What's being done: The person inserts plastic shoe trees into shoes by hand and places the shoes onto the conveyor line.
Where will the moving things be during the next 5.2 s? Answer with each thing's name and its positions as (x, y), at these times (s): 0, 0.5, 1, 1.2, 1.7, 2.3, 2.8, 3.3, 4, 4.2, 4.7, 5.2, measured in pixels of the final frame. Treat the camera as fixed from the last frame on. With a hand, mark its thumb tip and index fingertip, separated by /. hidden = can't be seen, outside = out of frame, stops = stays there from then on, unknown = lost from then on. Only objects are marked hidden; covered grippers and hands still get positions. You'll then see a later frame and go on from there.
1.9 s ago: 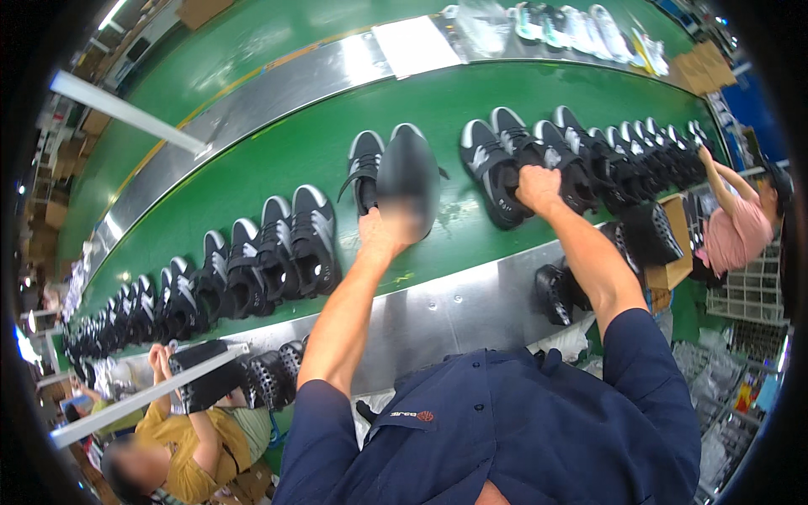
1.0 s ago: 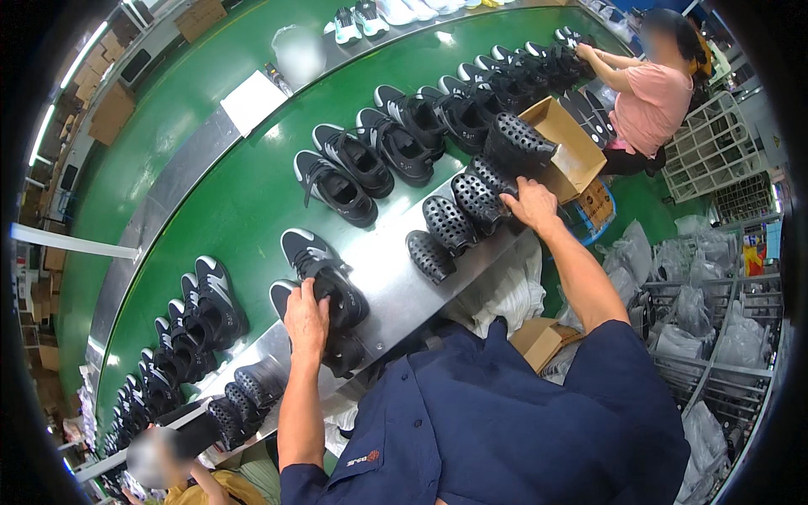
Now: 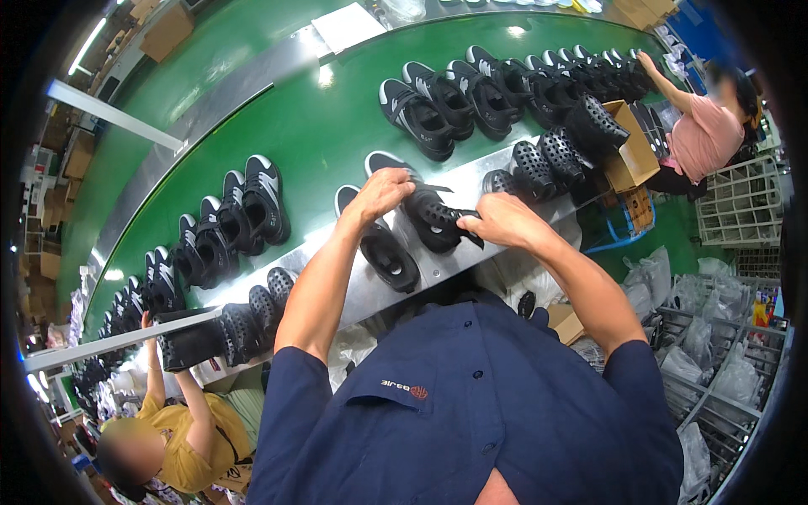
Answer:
black and grey sneaker: (379, 242) (379, 242) (371, 235) (388, 218) (369, 228) (369, 228) (384, 214) (380, 212) (385, 226) (385, 217) (373, 236) (374, 231)
black and grey sneaker: (414, 202) (438, 195) (434, 205) stops
black perforated plastic shoe tree: hidden hidden hidden hidden (229, 346) (314, 284) (421, 282) (428, 275) (422, 237) hidden hidden hidden
left hand: (411, 187)/(403, 191) (449, 226)/(416, 183) (384, 267)/(356, 269) (413, 242)/(382, 230) (237, 363)/(226, 369) (330, 322)/(301, 316) (403, 243)/(401, 240) (399, 243)/(388, 223) (396, 222)/(397, 217) (386, 217)/(391, 215) (386, 218)/(379, 213) (385, 269)/(366, 245)
right hand: (461, 225)/(489, 228) (464, 219)/(474, 208) (463, 213)/(464, 210) (452, 218)/(463, 213) (442, 250)/(454, 253) (347, 298)/(350, 277) (428, 296)/(449, 266) (447, 284)/(469, 260) (435, 247)/(453, 227) (393, 255)/(405, 236) (410, 242)/(400, 229) (407, 244)/(413, 232)

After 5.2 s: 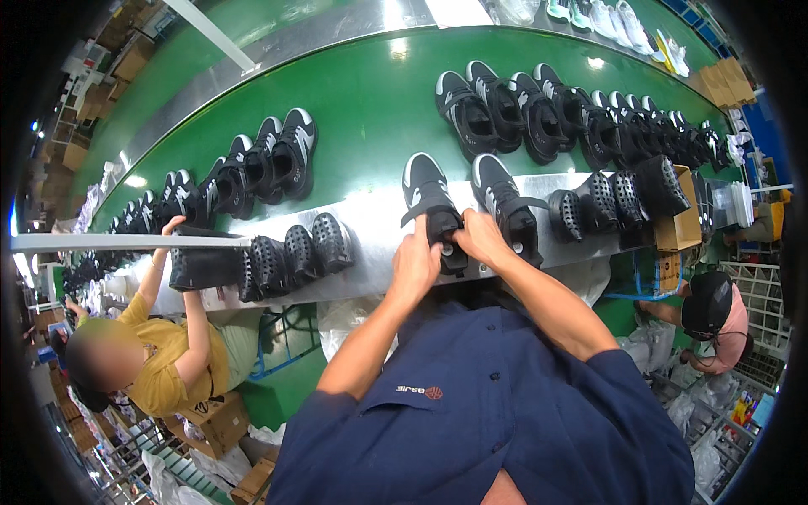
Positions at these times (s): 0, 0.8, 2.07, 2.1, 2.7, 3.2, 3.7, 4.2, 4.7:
black and grey sneaker: (433, 210) (392, 189) (240, 170) stops
black and grey sneaker: (508, 208) (436, 187) (268, 164) stops
black and grey sneaker: (466, 115) (466, 115) (466, 115) (466, 115) (325, 142) (394, 197) (402, 211) stops
black and grey sneaker: (495, 105) (495, 105) (386, 142) (387, 141) (386, 134) (445, 195) (465, 203) (471, 194) (469, 203)
left hand: (434, 250)/(421, 221) (434, 236)/(419, 229) (379, 115)/(369, 125) (380, 112)/(368, 125) (331, 198)/(324, 180) (449, 262)/(432, 250) (471, 221)/(462, 217) (478, 208)/(467, 206) (443, 160)/(435, 158)
right hand: (460, 231)/(468, 222) (494, 217)/(491, 207) (400, 129)/(409, 134) (403, 127)/(413, 134) (406, 134)/(411, 133) (465, 195)/(473, 192) (489, 231)/(496, 230) (480, 227)/(483, 224) (481, 233)/(489, 236)

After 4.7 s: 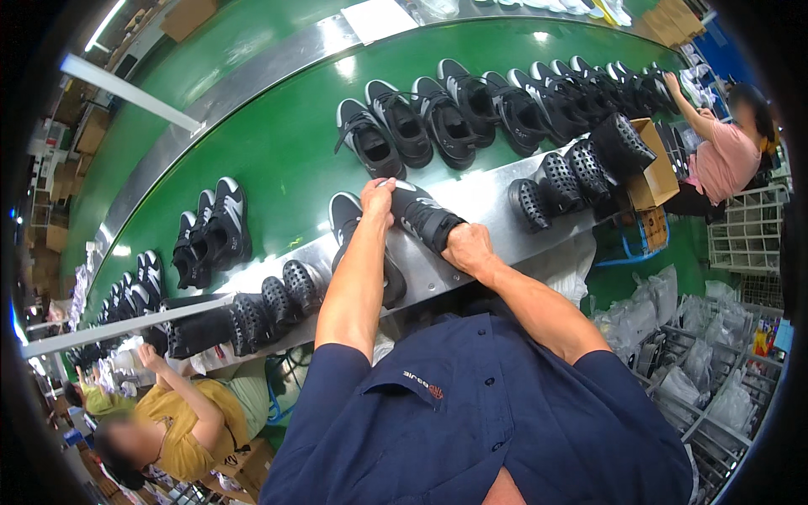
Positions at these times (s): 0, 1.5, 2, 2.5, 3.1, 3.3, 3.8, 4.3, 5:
black and grey sneaker: (353, 237) (358, 254) (364, 255) (387, 242) (403, 256) (390, 253) (334, 239) (334, 239) (372, 247)
black and grey sneaker: (424, 218) (416, 230) stops
black perforated plastic shoe tree: hidden hidden hidden hidden (411, 280) (448, 295) (345, 261) (231, 341) hidden
left hand: (394, 178)/(387, 178) (362, 289)/(341, 275) (330, 202)/(316, 195) (346, 197)/(349, 198) (380, 182)/(379, 180) (364, 183)/(363, 181) (368, 272)/(355, 255) (247, 354)/(220, 351) (395, 278)/(380, 266)
right hand: (444, 244)/(453, 245) (458, 263)/(452, 264) (403, 271)/(393, 264) (403, 260)/(418, 262) (415, 270)/(445, 273) (471, 290)/(498, 293) (382, 296)/(399, 278) (399, 289)/(398, 276) (537, 249)/(544, 239)

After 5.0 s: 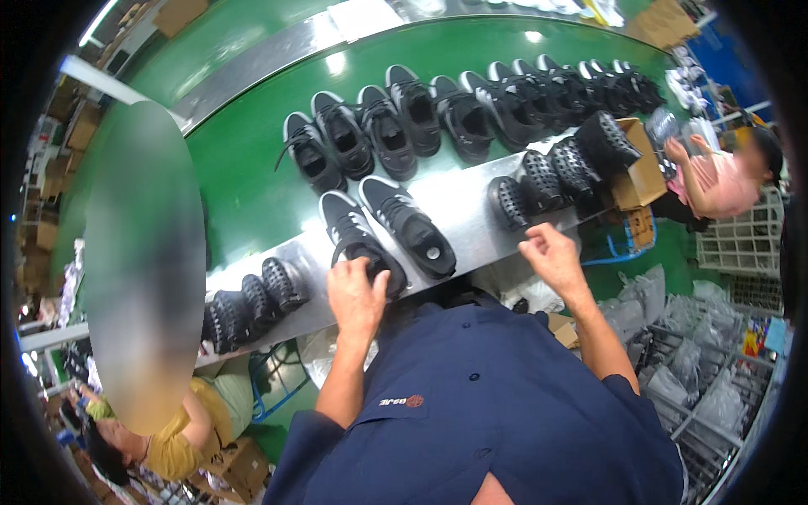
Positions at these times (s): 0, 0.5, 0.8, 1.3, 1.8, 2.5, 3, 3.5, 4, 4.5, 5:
black and grey sneaker: (359, 242) (365, 242) (365, 242) (365, 242) (365, 242) (365, 242) (365, 242) (365, 242) (345, 260) (357, 251) (357, 251)
black and grey sneaker: (408, 227) (403, 219) (415, 229) (422, 222) (425, 211) (436, 209) (411, 219) (420, 215) (410, 223) (418, 215) (418, 215)
black perforated plastic shoe tree: hidden hidden (614, 134) (595, 135) (443, 225) hidden hidden hidden hidden hidden hidden
black perforated plastic shoe tree: hidden hidden hidden hidden hidden hidden hidden hidden hidden (154, 351) (146, 378)
left hand: (381, 274)/(366, 261) (418, 253)/(411, 235) (401, 230)/(399, 221) (408, 207)/(402, 219) (443, 209)/(440, 216) (436, 241)/(426, 236) (420, 252)/(413, 264) (407, 241)/(398, 225) (368, 277)/(331, 263) (206, 351)/(204, 354) (167, 391)/(162, 405)
right hand: (523, 245)/(529, 235) (437, 258)/(444, 250) (615, 164)/(631, 161) (609, 158)/(621, 159) (448, 236)/(460, 225) (451, 230)/(463, 225) (420, 259)/(429, 254) (445, 231)/(447, 219) (443, 231)/(444, 222) (470, 223)/(471, 210) (425, 257)/(424, 245)

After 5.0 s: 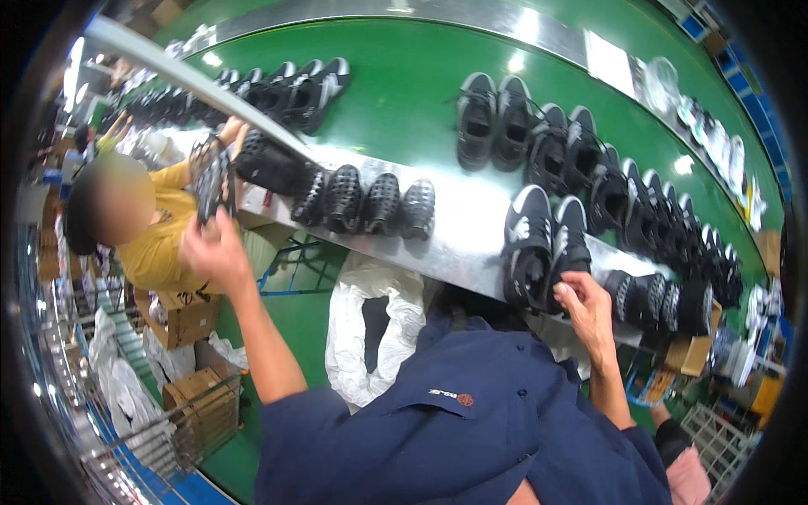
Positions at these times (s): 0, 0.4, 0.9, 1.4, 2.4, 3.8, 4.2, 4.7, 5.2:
black and grey sneaker: (528, 246) (528, 246) (530, 236) (524, 232) (540, 245) (357, 99) stops
black and grey sneaker: (569, 250) (569, 250) (569, 250) (569, 250) (573, 260) (393, 103) stops
black and grey sneaker: (476, 120) (476, 120) (476, 120) (476, 120) (476, 120) (476, 120) (454, 99) (486, 105) (518, 227)
black and grey sneaker: (511, 122) (511, 122) (511, 122) (511, 122) (511, 122) (511, 122) (490, 108) (531, 117) (555, 242)
black and grey sneaker: (547, 148) (547, 148) (547, 148) (547, 148) (547, 148) (547, 148) (547, 148) (565, 140) (574, 151)
black and grey sneaker: (579, 149) (579, 149) (579, 149) (579, 149) (579, 149) (579, 149) (579, 149) (597, 136) (602, 152)
black and grey sneaker: (607, 189) (607, 189) (607, 189) (607, 189) (607, 189) (611, 172) (634, 151) (633, 164) (633, 164)
black perforated plastic shoe tree: (212, 181) (546, 280) (548, 322) (555, 309) hidden hidden hidden hidden hidden
left hand: (220, 211)/(199, 219) (527, 305)/(519, 268) (533, 273)/(534, 268) (524, 266)/(526, 260) (536, 323)/(553, 293) (430, 156)/(436, 129) (453, 173)/(464, 136) (523, 158)/(504, 143) (532, 303)/(528, 280)
right hand: (561, 288)/(563, 278) (543, 294)/(529, 289) (552, 333)/(567, 331) (565, 315)/(584, 315) (570, 288)/(573, 282) (606, 199)/(614, 213) (623, 183)/(638, 179) (569, 182)/(585, 176) (554, 275)/(562, 268)

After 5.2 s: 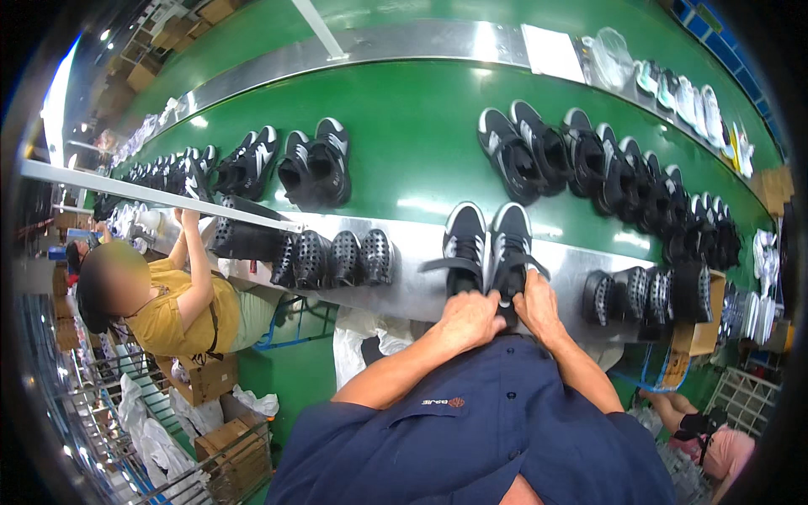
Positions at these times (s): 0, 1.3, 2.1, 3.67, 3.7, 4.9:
black and grey sneaker: (510, 259) (527, 279) (528, 279) (533, 281) (533, 281) (540, 277)
left hand: (497, 324)/(490, 302) (520, 274)/(520, 263) (534, 264)/(533, 256) (519, 267)/(522, 260) (520, 268)/(523, 261) (554, 267)/(563, 246)
right hand: (519, 290)/(528, 281) (653, 300)/(655, 297) (557, 330)/(569, 336) (693, 313)/(698, 319) (701, 315)/(706, 320) (540, 310)/(557, 300)

